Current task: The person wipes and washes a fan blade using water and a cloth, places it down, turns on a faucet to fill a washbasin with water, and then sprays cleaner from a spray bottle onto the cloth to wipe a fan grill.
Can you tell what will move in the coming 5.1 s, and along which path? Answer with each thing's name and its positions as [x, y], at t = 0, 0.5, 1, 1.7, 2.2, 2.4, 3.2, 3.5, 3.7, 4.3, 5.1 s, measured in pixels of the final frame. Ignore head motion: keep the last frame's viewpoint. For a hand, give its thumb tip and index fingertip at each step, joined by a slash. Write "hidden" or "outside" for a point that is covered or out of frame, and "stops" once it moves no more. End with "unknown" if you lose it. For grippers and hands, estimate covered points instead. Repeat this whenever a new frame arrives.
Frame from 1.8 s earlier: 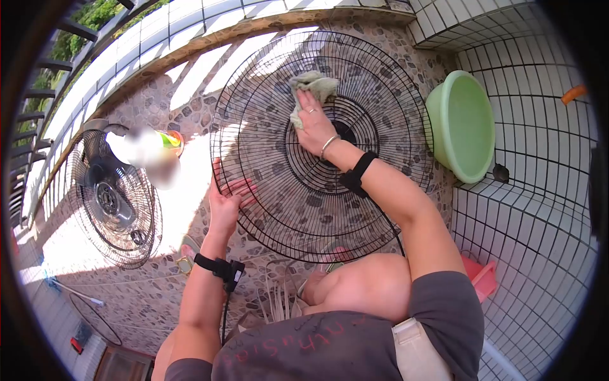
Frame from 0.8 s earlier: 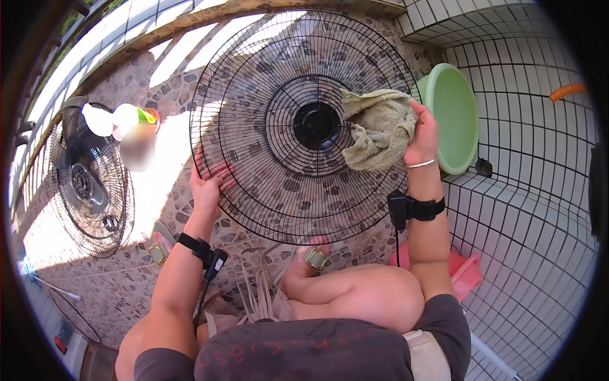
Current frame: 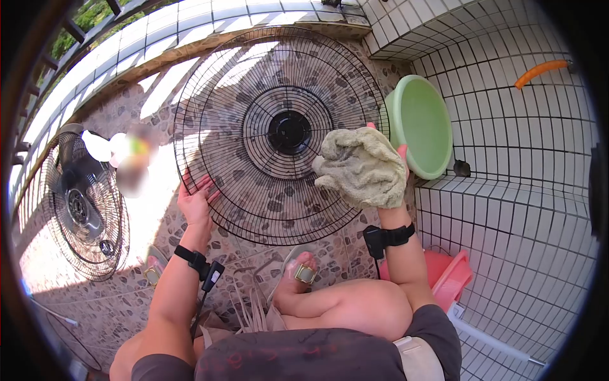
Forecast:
large black wire fan grill: [287, 132] [290, 122] [288, 120] [290, 123] [290, 123] [290, 123] [290, 123] [290, 123] [290, 123] [290, 123] [289, 117]
pale green cleaning cloth: [362, 167] [370, 161] [369, 134] [338, 162] [287, 176] [296, 187] [295, 184] [297, 182] [297, 182] [310, 173] [276, 147]
white spray bottle with colorful label: [124, 148] [124, 148] [124, 148] [130, 142] [222, 221] [220, 216] [218, 200] [226, 203] [213, 196] [137, 170] [123, 151]
left hand: [206, 188]/[191, 166] [214, 181]/[209, 170] [209, 181]/[198, 174] [130, 117]/[121, 96] [245, 199]/[244, 193] [244, 193]/[239, 188] [242, 175]/[237, 172] [249, 181]/[245, 178] [234, 173]/[230, 166] [121, 136]/[113, 121] [203, 174]/[200, 179]
right hand: [411, 140]/[375, 121] [392, 127]/[378, 131] [384, 112]/[378, 109] [344, 142]/[340, 138] [292, 164]/[283, 160] [300, 186]/[289, 175] [302, 192]/[296, 180] [306, 188]/[298, 179] [304, 187]/[299, 178] [319, 179]/[316, 171] [283, 172]/[263, 152]

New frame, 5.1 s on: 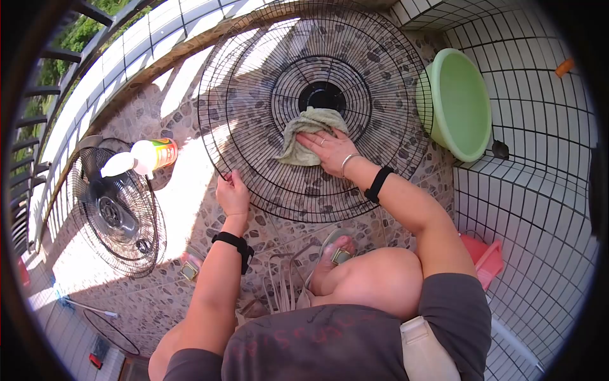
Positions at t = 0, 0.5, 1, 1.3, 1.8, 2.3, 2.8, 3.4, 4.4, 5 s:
pale green cleaning cloth: [309, 133] [336, 100] [319, 129] [327, 105] [295, 132] [278, 147] [329, 82] [280, 148] [310, 124] [352, 104]
left hand: [234, 167]/[232, 172] [238, 167]/[231, 167] [244, 174]/[235, 173] [252, 178]/[240, 177] [257, 185]/[246, 181] [242, 177]/[248, 182] [284, 189]/[293, 196] [308, 198]/[315, 209] [278, 185]/[285, 188] [255, 176]/[262, 178]
right hand: [319, 158]/[296, 140] [317, 141]/[313, 116] [302, 166]/[293, 143] [301, 147]/[292, 126] [282, 167]/[273, 149] [284, 172]/[265, 159] [306, 118]/[298, 96] [285, 180]/[268, 168] [304, 158]/[289, 142] [387, 91]/[349, 66]

